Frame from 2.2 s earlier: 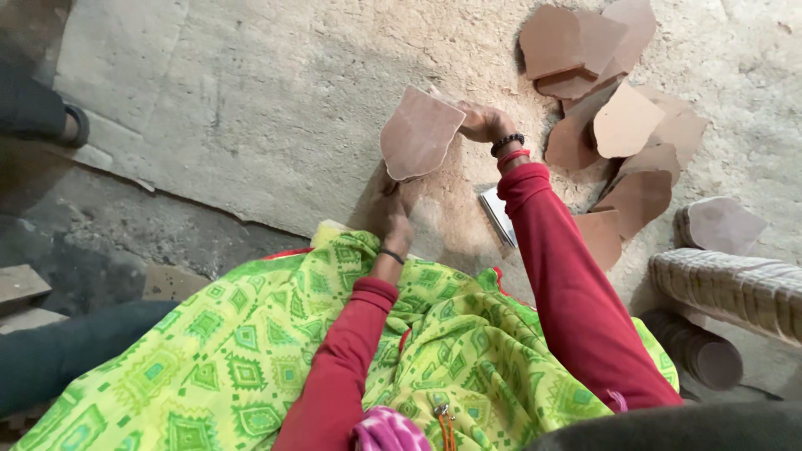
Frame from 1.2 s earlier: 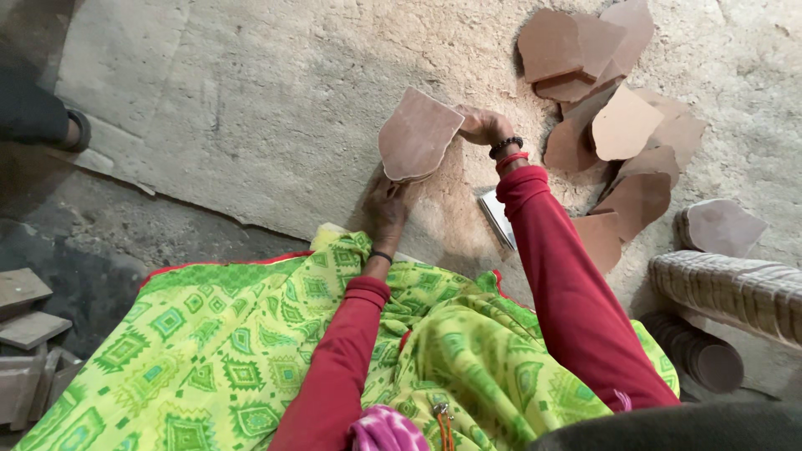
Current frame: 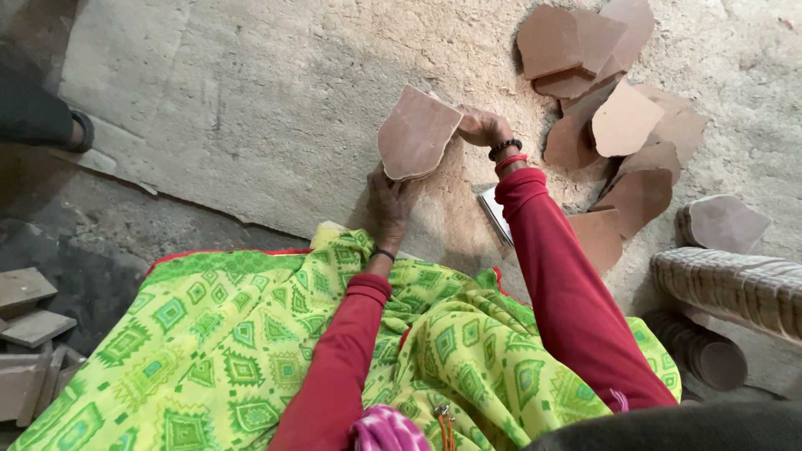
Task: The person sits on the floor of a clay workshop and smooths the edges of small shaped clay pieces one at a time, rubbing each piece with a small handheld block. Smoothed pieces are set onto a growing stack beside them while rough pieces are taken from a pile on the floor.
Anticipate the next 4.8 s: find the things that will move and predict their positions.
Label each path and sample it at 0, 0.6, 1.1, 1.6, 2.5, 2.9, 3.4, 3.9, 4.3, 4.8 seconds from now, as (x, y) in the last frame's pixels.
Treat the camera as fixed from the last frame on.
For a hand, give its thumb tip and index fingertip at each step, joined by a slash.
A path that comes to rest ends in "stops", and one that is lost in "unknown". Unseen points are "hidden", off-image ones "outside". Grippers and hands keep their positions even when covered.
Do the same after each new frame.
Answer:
left hand: (407, 179)/(388, 169) (405, 181)/(390, 170) (403, 180)/(387, 170) (407, 178)/(388, 165) (382, 144)/(382, 125) (384, 148)/(379, 126) (382, 142)/(378, 122) (381, 155)/(383, 131) (382, 149)/(379, 121) (389, 145)/(369, 116)
right hand: (430, 122)/(423, 124) (429, 118)/(423, 123) (432, 127)/(421, 112) (430, 130)/(418, 114) (410, 194)/(419, 169) (413, 196)/(429, 149) (419, 198)/(426, 155) (422, 189)/(429, 147) (423, 181)/(430, 139) (418, 175)/(432, 137)

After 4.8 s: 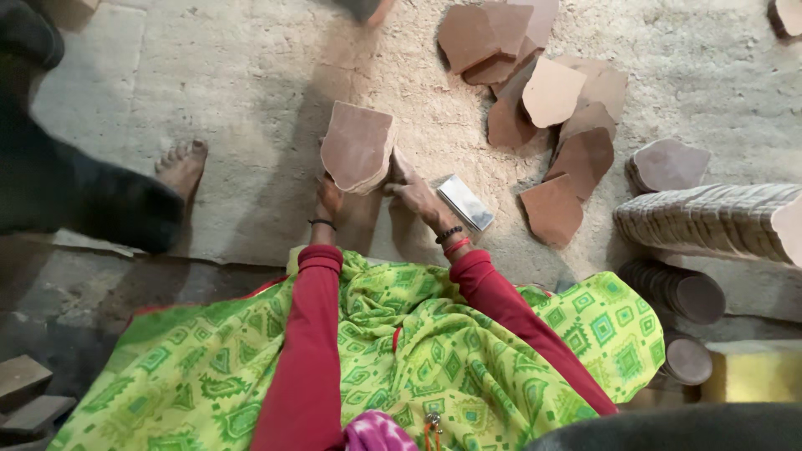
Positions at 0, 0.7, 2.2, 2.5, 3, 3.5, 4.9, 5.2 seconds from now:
small silver metal smoothing block: (465, 203) (465, 203) (466, 190) (466, 184) (466, 192) (466, 192) (458, 187) (468, 167)
left hand: (351, 163)/(326, 140) (332, 135)/(346, 122) (312, 112)/(334, 96) (334, 123)/(328, 98) (312, 131)/(330, 106) (327, 137)/(324, 120) (369, 184)/(368, 182) (416, 190)/(417, 187)
right hand: (382, 184)/(388, 146) (387, 184)/(393, 130) (452, 183)/(459, 151) (457, 209)/(470, 170) (414, 190)/(425, 150) (383, 193)/(397, 142) (460, 196)/(464, 174) (468, 178)/(474, 170)

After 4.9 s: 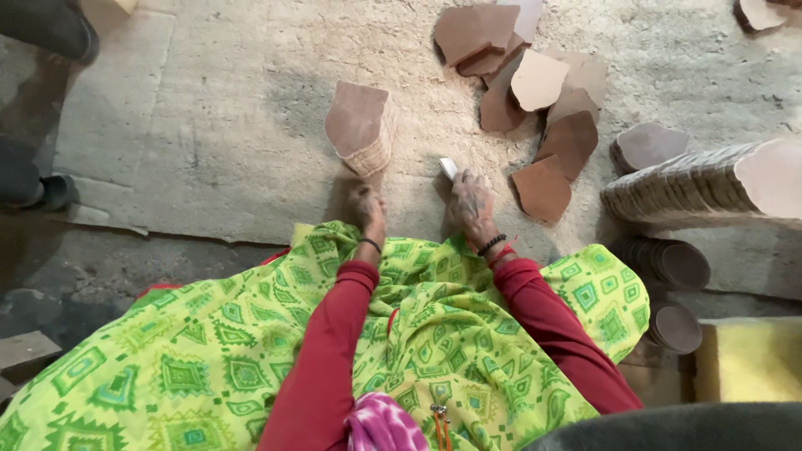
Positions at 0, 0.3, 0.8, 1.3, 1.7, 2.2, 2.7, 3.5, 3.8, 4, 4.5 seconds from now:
small silver metal smoothing block: (455, 178) (464, 159) (579, 125) (555, 115) (468, 153) (460, 161) (457, 178) (481, 151) (471, 172) (486, 149) (491, 149)
flat shield-shaped clay piece: (539, 79) (539, 79) (537, 87) (513, 109) (456, 174) (472, 155) (470, 166) stops
left hand: (372, 181)/(371, 179) (416, 187)/(417, 185) (522, 138)/(532, 101) (497, 130)/(489, 120) (453, 181)/(451, 174) (454, 175)/(458, 178) (451, 183)/(459, 190) (451, 185)/(459, 187) (453, 184)/(458, 186) stops
right hand: (458, 191)/(462, 171) (466, 173)/(471, 167) (575, 134)/(572, 126) (553, 127)/(548, 125) (476, 165)/(473, 149) (462, 186)/(467, 169) (458, 208)/(468, 181) (483, 172)/(483, 163) (469, 206)/(478, 187) (483, 171)/(486, 162) (490, 166)/(490, 163)

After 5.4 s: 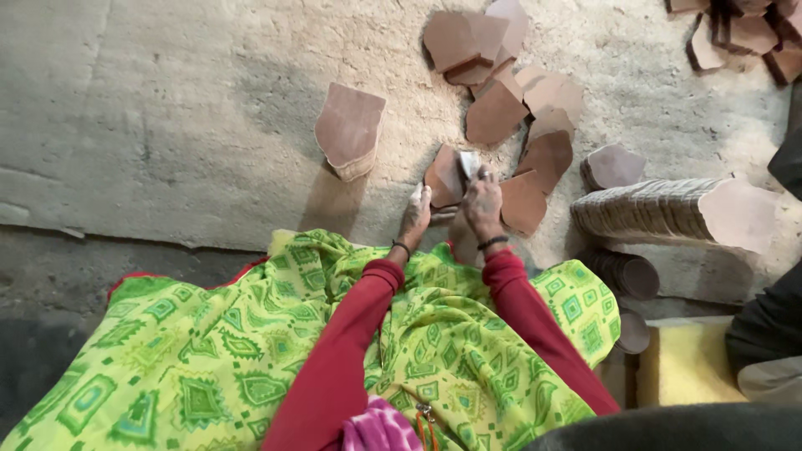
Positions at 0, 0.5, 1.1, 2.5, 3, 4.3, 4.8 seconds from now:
small silver metal smoothing block: (471, 168) (455, 160) (443, 150) (469, 156) (478, 159) (475, 157) (450, 176)
flat shield-shaped clay piece: (445, 177) (440, 179) (438, 178) (445, 176) (450, 173) (443, 207) (437, 179)
left hand: (428, 181)/(431, 180) (427, 182)/(430, 183) (432, 180)/(431, 178) (428, 184)/(431, 185) (432, 184)/(430, 193) (447, 212)/(436, 191) (428, 182)/(429, 175)
right hand: (466, 180)/(470, 170) (456, 173)/(458, 166) (440, 173)/(444, 166) (469, 172)/(468, 162) (475, 167)/(477, 162) (469, 156)/(476, 157) (452, 199)/(462, 177)

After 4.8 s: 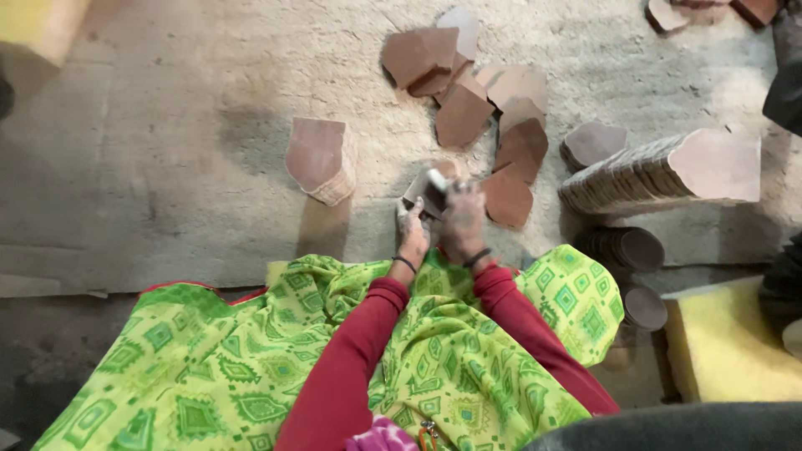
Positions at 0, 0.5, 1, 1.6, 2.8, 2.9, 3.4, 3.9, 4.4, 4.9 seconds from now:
small silver metal smoothing block: (439, 184) (452, 165) (450, 164) (449, 173) (421, 194) (423, 191) (429, 195) (430, 190) (430, 196) (491, 174)
right hand: (445, 206)/(451, 182) (456, 187)/(456, 170) (450, 187)/(455, 163) (451, 198)/(456, 176) (427, 221)/(431, 198) (435, 214)/(436, 188) (434, 220)/(442, 195) (435, 212)/(442, 188) (434, 218)/(431, 197) (482, 177)/(487, 163)

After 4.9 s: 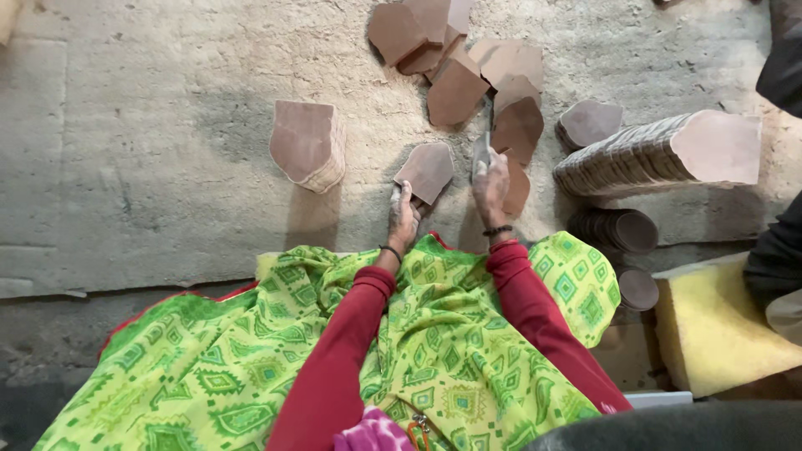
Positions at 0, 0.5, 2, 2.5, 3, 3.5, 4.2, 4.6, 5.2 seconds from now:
small silver metal smoothing block: (482, 153) (427, 163) (420, 177) (422, 180) (412, 180) (443, 164) (456, 144) (458, 143) (419, 140)
flat shield-shaped clay piece: (426, 172) (421, 174) (431, 166) (431, 166) (429, 163) (439, 137) (424, 161) (410, 156) (411, 169)
left hand: (403, 178)/(409, 169) (394, 179)/(415, 181) (400, 177)/(419, 172) (401, 172)/(424, 164) (386, 177)/(423, 170) (412, 168)/(417, 160) (429, 143)/(415, 127) (408, 174)/(405, 168) (406, 185)/(412, 191)
right hand: (474, 157)/(479, 141) (428, 190)/(427, 175) (424, 207)/(422, 182) (426, 209)/(424, 194) (417, 204)/(414, 192) (456, 180)/(446, 162) (468, 140)/(464, 141) (464, 153)/(462, 149) (423, 159)/(415, 141)

